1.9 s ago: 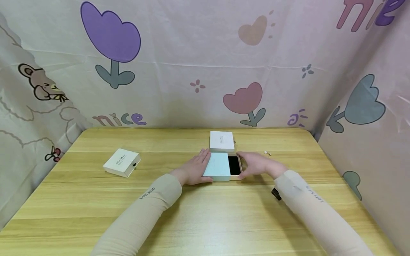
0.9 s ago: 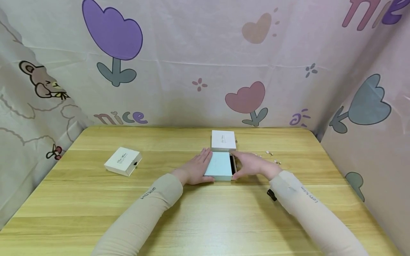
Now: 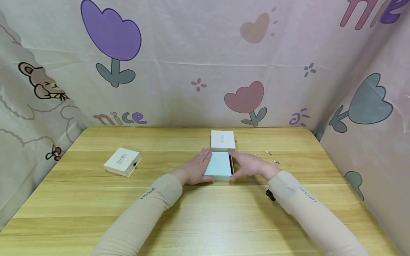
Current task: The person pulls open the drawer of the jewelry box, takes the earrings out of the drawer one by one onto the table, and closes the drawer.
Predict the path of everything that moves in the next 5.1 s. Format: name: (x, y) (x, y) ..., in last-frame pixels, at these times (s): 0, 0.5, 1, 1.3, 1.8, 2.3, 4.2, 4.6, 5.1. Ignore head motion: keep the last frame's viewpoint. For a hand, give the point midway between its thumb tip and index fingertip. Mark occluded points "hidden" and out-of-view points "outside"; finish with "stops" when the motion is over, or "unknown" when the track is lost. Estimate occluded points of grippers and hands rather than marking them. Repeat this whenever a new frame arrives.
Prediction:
light blue jewelry box: (218, 166) (218, 166) (199, 165) (192, 157) (193, 145) stops
cream jewelry box with black pull tab: (122, 162) (122, 162) (122, 162) (122, 162) (122, 162) (122, 162) (147, 163) (162, 165) (181, 165)
right hand: (225, 166) (221, 170) (231, 168) (232, 167) (237, 168) (239, 170) stops

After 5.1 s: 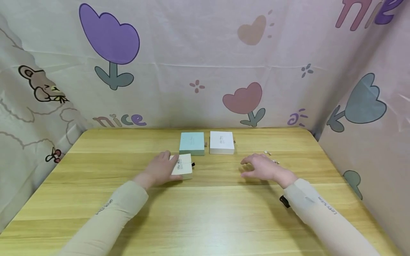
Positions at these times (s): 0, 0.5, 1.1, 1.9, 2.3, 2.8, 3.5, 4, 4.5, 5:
cream jewelry box with black pull tab: (181, 166) (196, 168) (210, 167) (217, 165) stops
left hand: (176, 168) (191, 169) (206, 169) (213, 165) stops
right hand: (238, 171) (238, 171) (240, 172) (240, 174) (243, 171) (234, 166) (225, 165) (226, 166) (227, 167) (233, 167)

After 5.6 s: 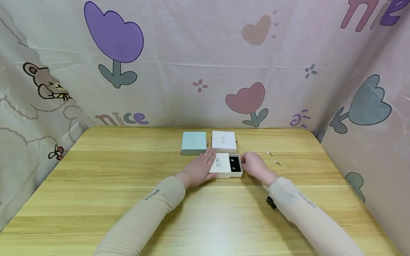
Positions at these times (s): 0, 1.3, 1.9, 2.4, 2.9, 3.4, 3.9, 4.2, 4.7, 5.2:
small stud earring: (232, 161) hidden (234, 159) (240, 149) (263, 156) stops
right hand: (241, 167) (233, 162) (234, 161) (237, 154) (261, 156) (263, 158) (244, 152) (233, 167) stops

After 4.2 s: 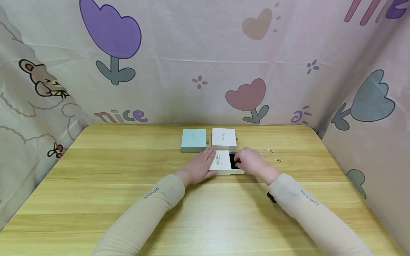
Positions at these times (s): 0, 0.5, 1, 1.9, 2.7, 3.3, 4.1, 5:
small stud earring: (236, 165) (236, 165) (236, 164) (269, 153) (273, 161) hidden hidden hidden
right hand: (233, 165) (234, 168) (234, 167) (267, 156) (272, 160) (244, 160) (237, 164) unknown

